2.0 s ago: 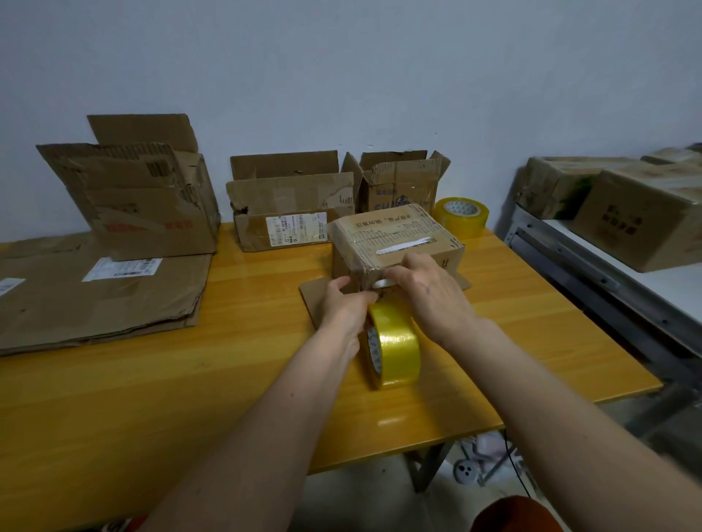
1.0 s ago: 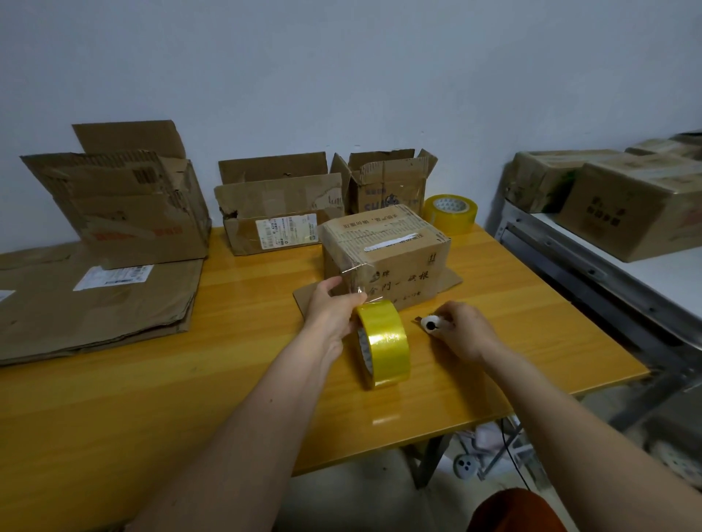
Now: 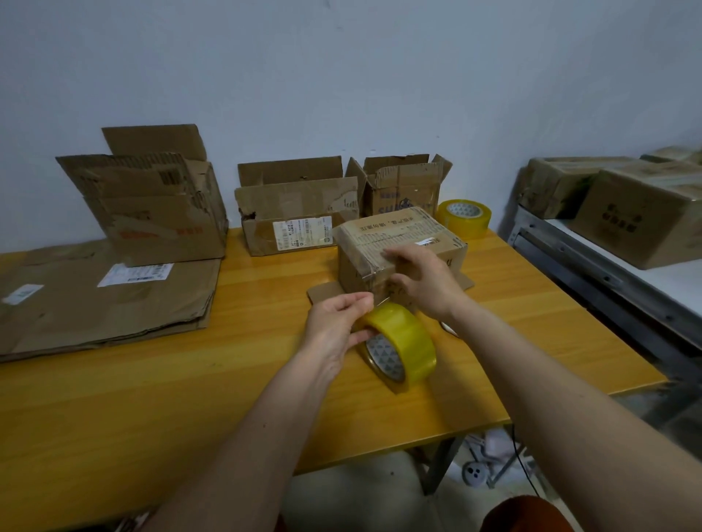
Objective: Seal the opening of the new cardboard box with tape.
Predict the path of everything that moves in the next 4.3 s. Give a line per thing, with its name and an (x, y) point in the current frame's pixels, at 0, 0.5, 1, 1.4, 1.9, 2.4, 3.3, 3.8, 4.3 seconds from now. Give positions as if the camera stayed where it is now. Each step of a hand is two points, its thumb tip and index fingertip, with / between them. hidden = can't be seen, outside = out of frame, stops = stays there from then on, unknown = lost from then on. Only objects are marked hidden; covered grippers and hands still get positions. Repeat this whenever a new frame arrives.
small brown cardboard box with white label strip: (399, 255) (395, 261) (363, 287) (358, 289) (360, 288) (360, 284) (359, 281) stops
yellow packing tape roll: (398, 344) (292, 313) (267, 297) (283, 305) (294, 313) (299, 305) (295, 312) hidden hidden
left hand: (374, 302)/(374, 299) (275, 263)/(277, 261) (249, 251)/(254, 252) (273, 265)/(268, 254) (334, 274)/(330, 260) (325, 315)/(327, 259) (307, 279)/(326, 268) (329, 258)/(335, 253) (349, 267)/(328, 254)
right hand: (392, 274)/(386, 246) (351, 255)/(365, 249) (387, 301)/(370, 287) (383, 302)/(365, 289) (361, 300)/(369, 283) (318, 285)/(341, 259) (310, 304)/(335, 268) (382, 247)/(378, 252) (376, 266)/(382, 255)

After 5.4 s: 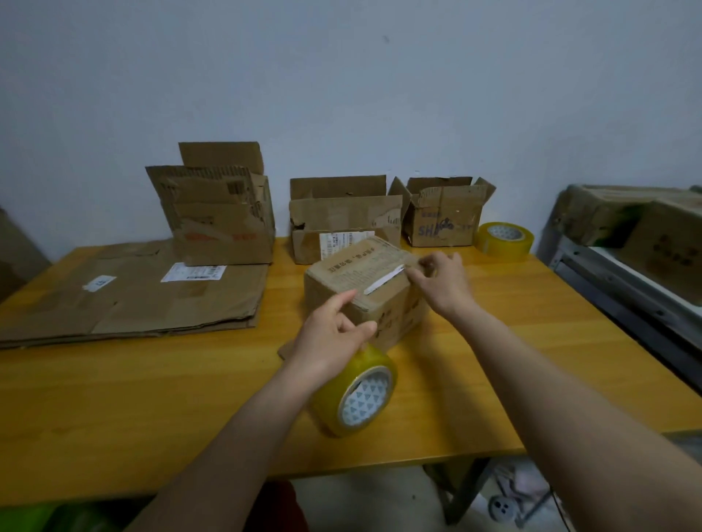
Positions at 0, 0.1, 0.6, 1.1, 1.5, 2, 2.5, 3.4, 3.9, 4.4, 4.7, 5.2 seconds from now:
small brown cardboard box with white label strip: (366, 293) (366, 295) (373, 300) (393, 296) (399, 292) stops
yellow packing tape roll: (353, 389) (355, 385) (362, 405) (356, 382) (382, 365) (392, 372) (392, 360) (473, 320) (492, 297) (494, 287) (484, 284) (479, 297)
left hand: (372, 317)/(357, 284) (375, 311)/(343, 277) (387, 324)/(370, 283) (386, 304)/(371, 270) (388, 322)/(373, 252) (390, 323)/(361, 240) (388, 308)/(387, 312) (355, 302)/(352, 313) (348, 283)/(345, 295) (348, 273)/(344, 282) (341, 276)/(335, 283) (361, 291)/(355, 306)
right hand: (405, 265)/(418, 260) (408, 269)/(421, 269) (417, 270)/(431, 255) (403, 308)/(434, 278) (402, 303)/(386, 310) (401, 328)/(402, 331) (432, 323)/(445, 285) (494, 326)/(512, 298) (519, 313)/(525, 269) (525, 294)/(527, 257) (515, 291)/(514, 252) (506, 302)/(506, 268)

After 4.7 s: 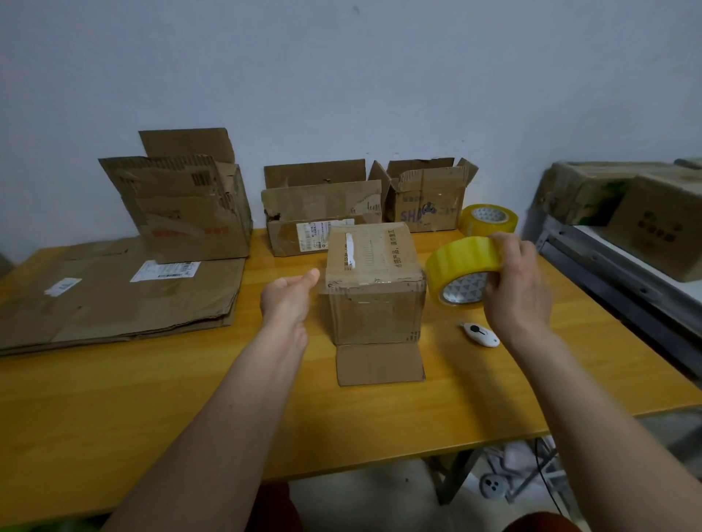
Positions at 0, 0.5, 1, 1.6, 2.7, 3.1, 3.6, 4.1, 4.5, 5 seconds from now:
small brown cardboard box with white label strip: (375, 283) (372, 280) (351, 277) (394, 265) (416, 267) (420, 267) (427, 272) stops
yellow packing tape roll: (464, 271) (460, 284) (425, 297) (397, 328) (406, 351) (412, 357) (412, 354) (413, 363) (400, 361) (412, 351)
small white box cutter: (480, 335) (480, 335) (480, 335) (480, 335) (472, 289) (413, 241) (415, 249) (408, 262) (406, 261) (421, 253)
left hand: (315, 269)/(308, 276) (337, 284)/(331, 299) (347, 288)/(355, 266) (387, 275)/(366, 262) (396, 305)/(372, 262) (408, 310)/(389, 275) (396, 307)/(356, 302) (407, 316)/(380, 305) (400, 317)/(364, 288) (394, 302)/(376, 285)
right hand: (496, 277)/(494, 236) (487, 289)/(487, 253) (434, 307)/(438, 278) (399, 311)/(385, 307) (458, 282)/(450, 275) (420, 230)/(411, 234) (406, 247)/(406, 243) (398, 258)/(398, 257) (399, 255)/(397, 255) (412, 252)/(414, 244)

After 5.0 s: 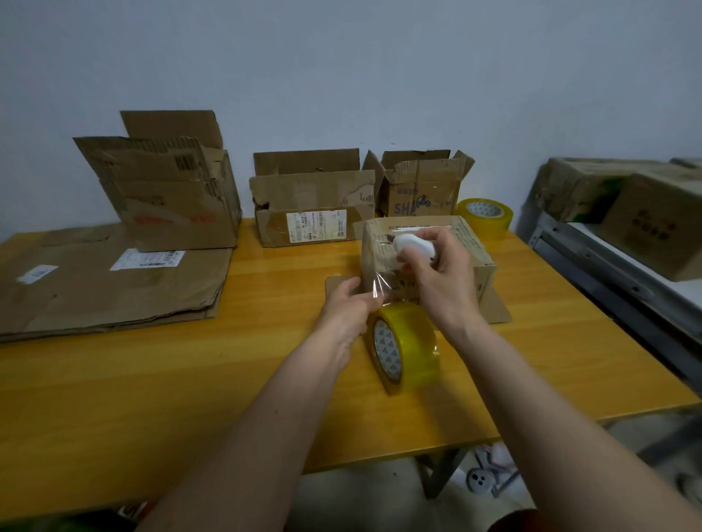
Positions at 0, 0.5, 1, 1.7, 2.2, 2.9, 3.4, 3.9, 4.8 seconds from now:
yellow packing tape roll: (403, 347) (402, 347) (402, 346) (399, 346) (401, 347) (399, 349) (396, 352) (393, 357) (399, 358)
small white box cutter: (414, 245) (419, 280) (409, 280) (397, 288) (425, 294) (423, 294) (427, 297) (452, 342) hidden
left hand: (385, 295)/(367, 278) (383, 301)/(361, 272) (386, 302)/(352, 261) (379, 305)/(355, 254) (388, 305)/(359, 253) (406, 308)/(362, 265) (406, 313)/(370, 264) (410, 318)/(381, 265) (383, 315)/(352, 261)
right hand: (404, 244)/(407, 236) (402, 285)/(400, 265) (401, 272)/(394, 276) (391, 293)/(384, 279) (423, 298)/(420, 282) (423, 298)/(414, 284) (432, 298)/(426, 291) (449, 332)/(455, 332) (409, 296)/(394, 283)

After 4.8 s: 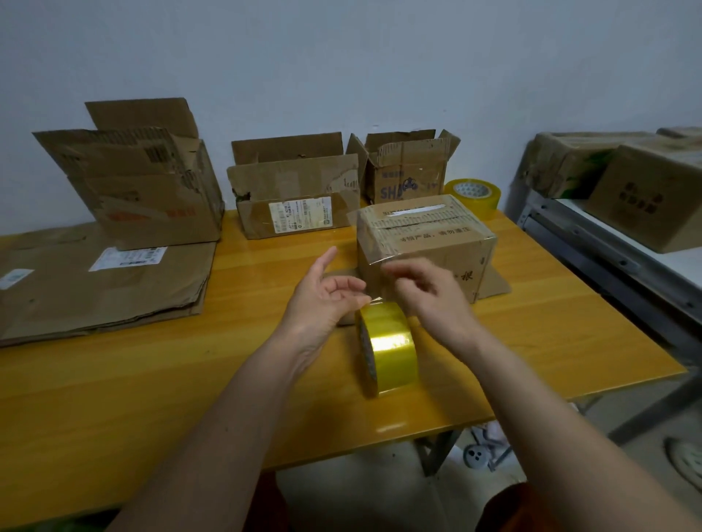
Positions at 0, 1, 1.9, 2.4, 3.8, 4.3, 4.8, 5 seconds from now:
small brown cardboard box with white label strip: (424, 248) (424, 248) (424, 248) (424, 248) (424, 248) (427, 255) (402, 264) (367, 275)
yellow packing tape roll: (387, 346) (374, 344) (359, 331) (366, 334) (371, 326) (496, 314) (528, 321) (528, 321)
left hand: (368, 304)/(335, 249) (391, 350)/(385, 293) (366, 312)/(351, 270) (360, 295)/(358, 264) (355, 280)/(357, 284) (380, 238)/(400, 214) (382, 235)/(389, 245) (360, 240)/(357, 245)
right hand: (393, 283)/(378, 270) (391, 302)/(390, 301) (367, 268)/(368, 274) (369, 267)/(368, 267) (368, 292)/(400, 262) (479, 323)/(494, 275) (440, 258)/(462, 233) (421, 230)/(414, 226)

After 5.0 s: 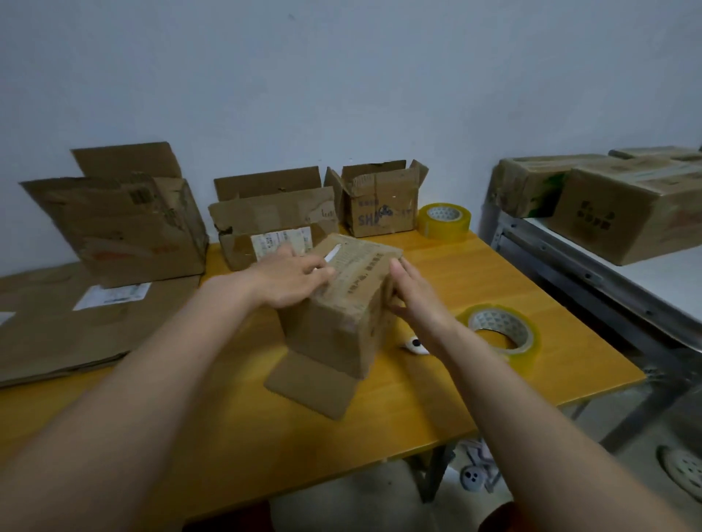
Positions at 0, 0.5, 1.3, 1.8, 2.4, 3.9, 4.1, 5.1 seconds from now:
small brown cardboard box with white label strip: (341, 302) (320, 306) (315, 302) (310, 302) (306, 301) (287, 332) (279, 290) (290, 279)
left hand: (333, 269)/(332, 274) (319, 309)/(323, 277) (295, 362)/(291, 286) (245, 316)/(281, 283) (289, 284)/(283, 297) (299, 361)/(264, 284) (270, 275)/(201, 245) (257, 311)/(232, 295)
right hand: (388, 258)/(383, 253) (325, 309)/(329, 273) (275, 329)/(297, 271) (275, 340)/(287, 277) (323, 266)/(336, 237) (344, 282)/(332, 284) (355, 277)/(335, 257) (350, 308)/(344, 289)

